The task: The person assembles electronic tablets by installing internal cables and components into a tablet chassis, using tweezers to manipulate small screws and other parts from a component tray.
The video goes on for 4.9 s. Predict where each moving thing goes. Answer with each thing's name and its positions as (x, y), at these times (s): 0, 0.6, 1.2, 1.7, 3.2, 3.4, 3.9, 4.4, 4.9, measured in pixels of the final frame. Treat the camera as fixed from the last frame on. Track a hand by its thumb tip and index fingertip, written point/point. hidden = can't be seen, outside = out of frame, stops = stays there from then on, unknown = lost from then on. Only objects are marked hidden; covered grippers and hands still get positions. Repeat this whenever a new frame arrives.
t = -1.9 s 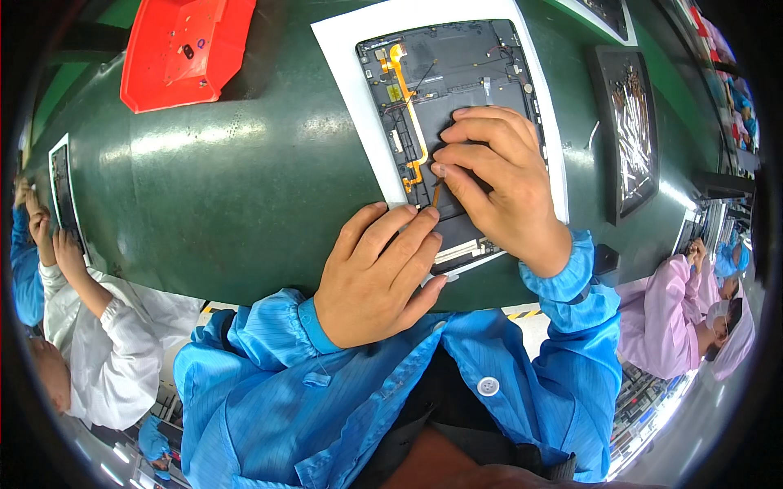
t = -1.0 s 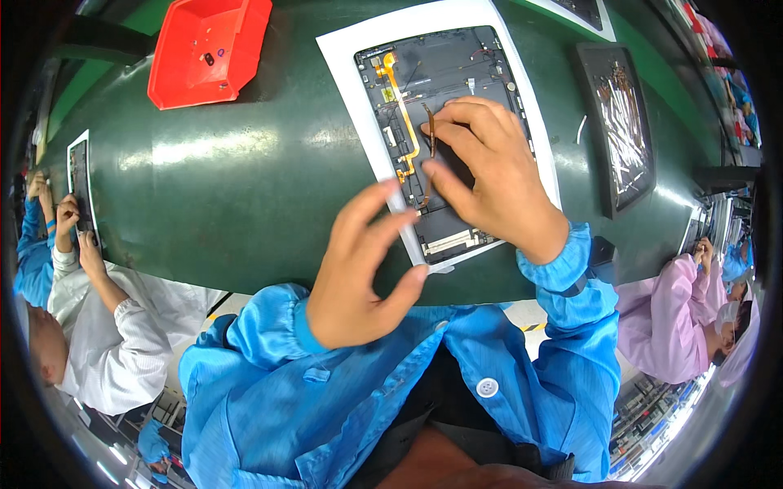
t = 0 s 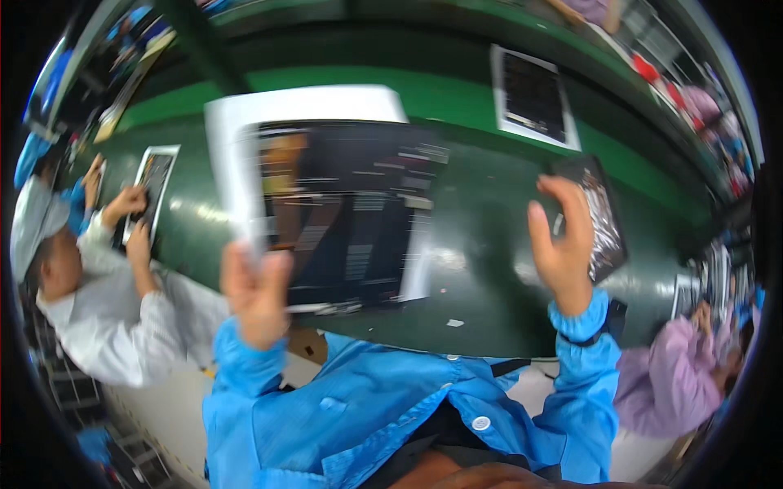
black tablet chassis on white sheet: (343, 214) (236, 190) (233, 187) (254, 186) stops
black tablet chassis on white sheet: (533, 95) (533, 100) (515, 135) (485, 244) stops
thin brown flex cable: hidden hidden hidden hidden (417, 268) (422, 239) (445, 246) (476, 283) (479, 264)
left hand: (283, 256)/(269, 234) (200, 200)/(205, 196) (207, 185)/(193, 178) (441, 333)/(459, 291) (433, 313)/(437, 311) (437, 287)/(443, 284) (448, 295)/(448, 295) (451, 310)/(454, 302) (451, 310)/(453, 306)
right hand: (534, 205)/(544, 179) (561, 131)/(567, 140) (562, 165)/(562, 161) (581, 252)/(588, 243) (462, 300)/(460, 287) (476, 300)/(465, 281) (484, 299)/(471, 282) (459, 306)/(459, 297) (460, 305)/(458, 301)

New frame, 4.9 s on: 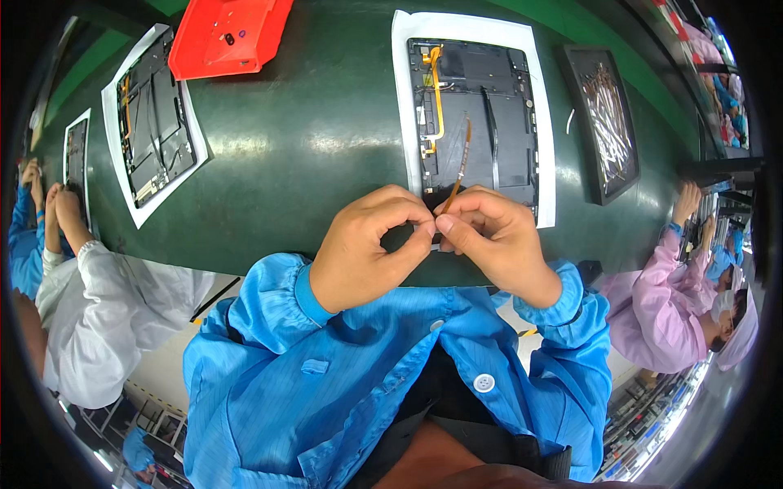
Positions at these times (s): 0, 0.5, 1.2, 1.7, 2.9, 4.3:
thin brown flex cable: (462, 165) (477, 162) (466, 143) (470, 143) (469, 148) (463, 147)
left hand: (428, 230)/(431, 224) (427, 236)/(430, 216) (435, 256)/(441, 243) (436, 257)/(441, 240) unknown
right hand: (439, 222)/(436, 216) (449, 213)/(446, 212) (453, 192)/(450, 198) (453, 194)/(454, 203) (454, 194)/(455, 206) (453, 197)/(447, 207)

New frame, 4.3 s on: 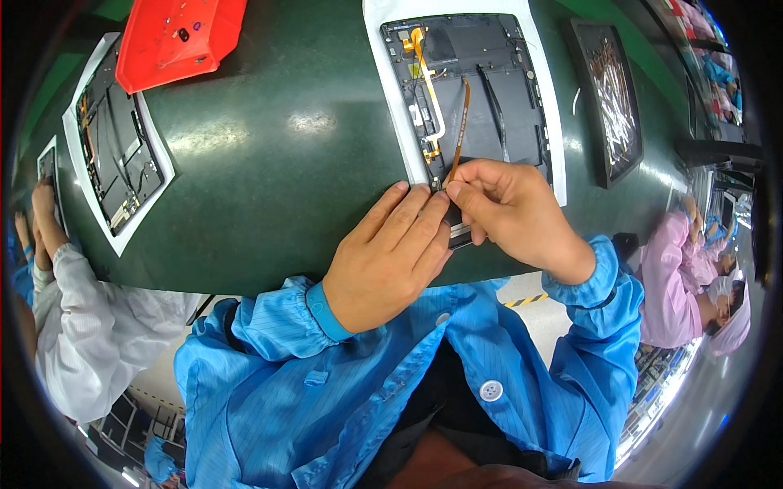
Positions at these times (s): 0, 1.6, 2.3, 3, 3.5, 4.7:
thin brown flex cable: (461, 132) hidden (438, 209) (447, 165) stops
white adhesive backing strip: hidden (508, 142) (579, 110) stops
left hand: (436, 252)/(440, 226) (405, 222)/(410, 209) (424, 224)/(423, 173) (439, 261)/(452, 209) (443, 265)/(451, 211) (452, 266)/(451, 211)
right hand: (453, 190)/(446, 199) (517, 150)/(525, 150) (458, 188)/(461, 171) (455, 153)/(458, 139) unknown

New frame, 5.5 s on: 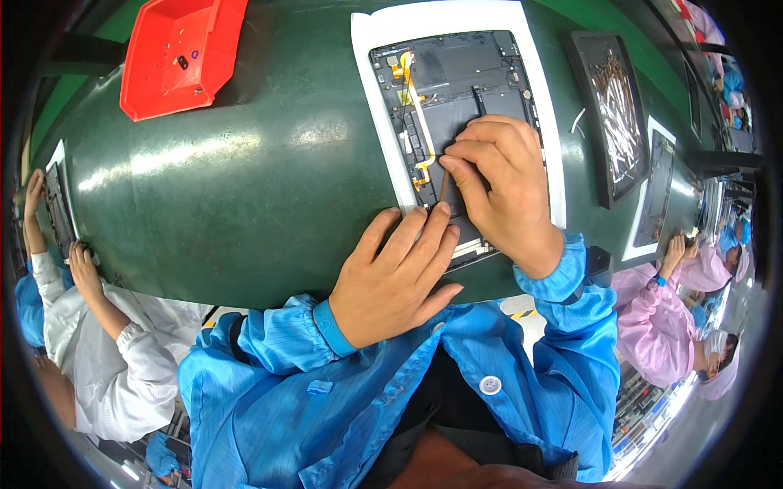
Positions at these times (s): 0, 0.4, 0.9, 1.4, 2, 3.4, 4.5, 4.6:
black tablet chassis on white sheet: (455, 132) (455, 132) (455, 132) (467, 125) (125, 160) (126, 169) stops
black tablet chassis on white sheet: (656, 189) (656, 189) (656, 189) (656, 189) (656, 189) (661, 170) (472, 175) (473, 175)
thin brown flex cable: (444, 183) (443, 182) (440, 150) hidden hidden hidden hidden hidden
left hand: (449, 288)/(450, 233) (445, 286)/(449, 230) (353, 225)/(366, 161) (430, 137)/(417, 112) (98, 197)/(96, 179) (548, 264)/(542, 250) (434, 220)/(446, 185) (435, 218)/(446, 184)
right hand: (451, 162)/(455, 153) (449, 162)/(455, 149) (452, 177)/(454, 135) (466, 143)/(473, 117) (520, 168)/(532, 156) (636, 192)/(641, 192) (628, 114)/(627, 108) (628, 114)/(626, 107)

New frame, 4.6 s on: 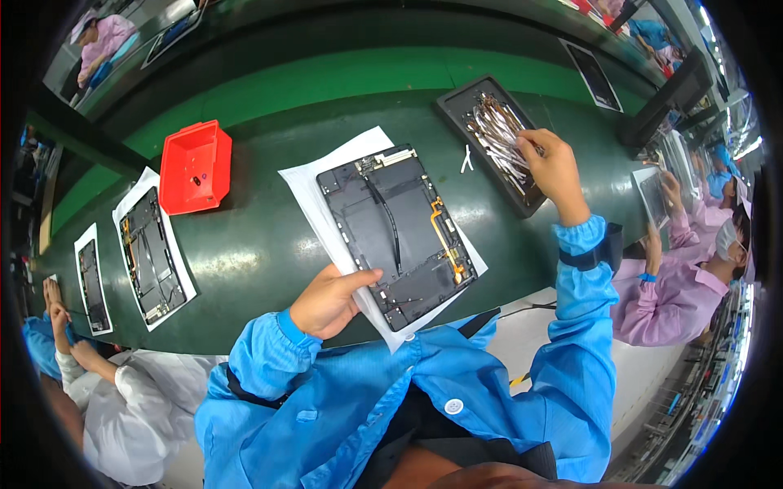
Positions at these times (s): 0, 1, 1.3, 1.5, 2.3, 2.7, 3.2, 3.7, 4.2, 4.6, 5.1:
black tablet chassis on white sheet: (396, 238) (388, 234) (387, 235) (387, 235) (394, 239) (361, 224) (359, 241) (367, 238) (388, 232) (378, 232) (378, 232)
thin brown flex cable: (524, 144) (327, 255) (300, 241) (299, 251) (296, 248) (232, 292) (281, 257) (278, 272) (300, 268) (293, 258) (299, 263)
left hand: (376, 277)/(384, 253) (344, 295)/(353, 292) (315, 270)/(328, 268) (314, 278)/(327, 275) (314, 280)/(326, 281) (269, 324)/(281, 323) (295, 285)/(305, 284) (295, 299)/(306, 302) (316, 301)/(329, 308) (309, 289)/(321, 298) (314, 297)/(324, 304)
right hand: (523, 140)/(521, 136) (396, 267)/(394, 249) (409, 281)/(405, 266) (413, 193)/(410, 177) (345, 169)/(340, 142) (414, 166)/(418, 122) (400, 338)/(400, 310) (391, 339)/(377, 303) (424, 314)/(413, 306) (358, 290)/(359, 281) (365, 286)/(366, 284)

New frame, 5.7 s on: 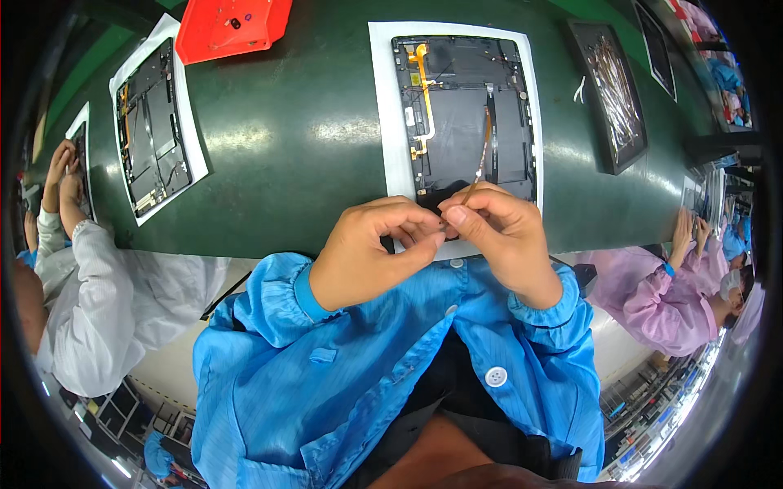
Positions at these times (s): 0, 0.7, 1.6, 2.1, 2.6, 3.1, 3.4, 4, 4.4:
thin brown flex cable: (481, 165) (486, 153) (465, 141) (465, 142) (462, 140) (470, 147) (462, 141) (434, 148) (403, 224)
left hand: (435, 242)/(439, 233) (422, 235)/(423, 222) (432, 257)/(430, 235) (433, 256)/(432, 231) (434, 258)/(432, 231) (434, 259)/(432, 229) (427, 257)/(432, 220) (397, 194)/(393, 171) (398, 234)/(404, 230)
right hand: (448, 213)/(441, 211) (449, 205)/(444, 212) (447, 194)/(446, 204) (447, 199)/(449, 206) (449, 196)/(449, 203) (448, 195)/(446, 201) (448, 193)/(447, 201) (442, 204)/(442, 194) (439, 210)/(437, 183)

